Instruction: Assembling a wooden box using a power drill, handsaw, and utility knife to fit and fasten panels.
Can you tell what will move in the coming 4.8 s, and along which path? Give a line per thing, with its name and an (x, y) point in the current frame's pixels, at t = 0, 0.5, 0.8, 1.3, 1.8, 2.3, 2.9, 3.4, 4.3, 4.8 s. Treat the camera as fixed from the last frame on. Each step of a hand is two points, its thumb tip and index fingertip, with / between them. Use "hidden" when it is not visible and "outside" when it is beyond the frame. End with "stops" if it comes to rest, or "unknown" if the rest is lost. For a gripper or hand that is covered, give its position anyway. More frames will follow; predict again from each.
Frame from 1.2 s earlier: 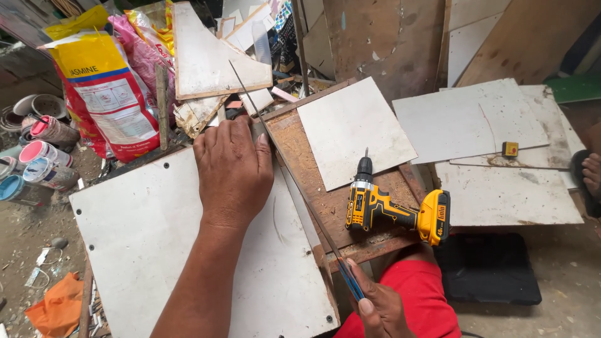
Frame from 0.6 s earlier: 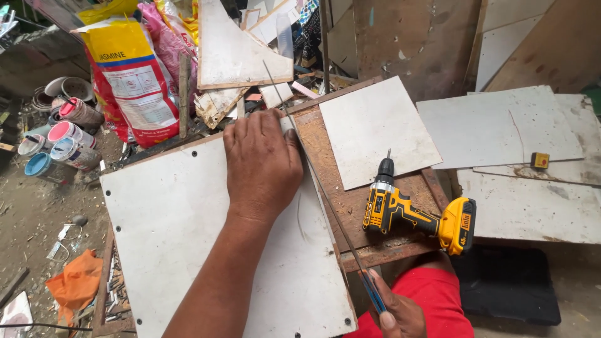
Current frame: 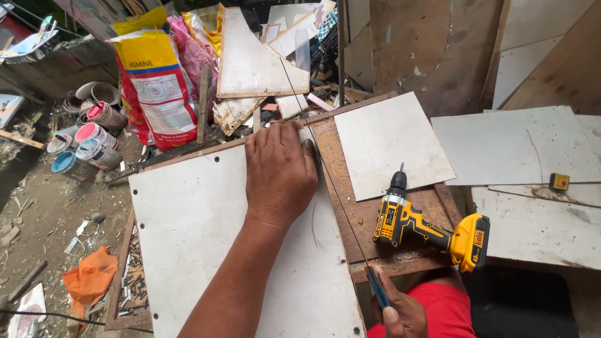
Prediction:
handsaw with blue handle: (335, 191) (331, 175) (335, 200) (321, 153) (314, 131) (311, 126) (320, 154) (316, 155) (303, 123) (301, 114)
right hand: (389, 307)/(382, 273) (381, 281)/(370, 244) (383, 311)/(376, 274) (381, 266)/(364, 233) (374, 245)/(354, 212) (372, 241)/(352, 206) (375, 269)/(359, 234) (370, 267)/(361, 231) (363, 246)/(352, 213) (358, 242)/(350, 208)

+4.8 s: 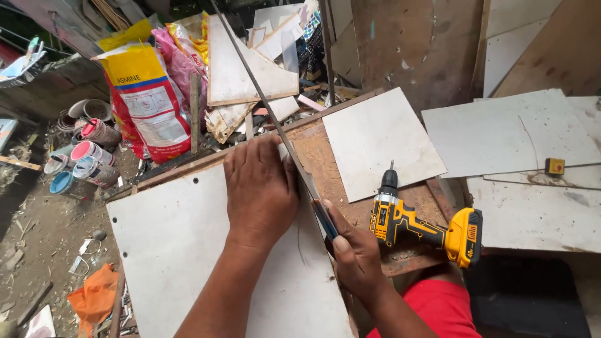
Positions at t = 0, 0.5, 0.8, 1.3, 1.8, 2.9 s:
handsaw with blue handle: (275, 122) (276, 127) (286, 143) (278, 130) (279, 125) (291, 154)
right hand: (343, 247)/(334, 212) (344, 251)/(335, 215) (349, 262)/(340, 228) (344, 248)/(334, 215) (342, 250)/(336, 215) (353, 270)/(346, 235)

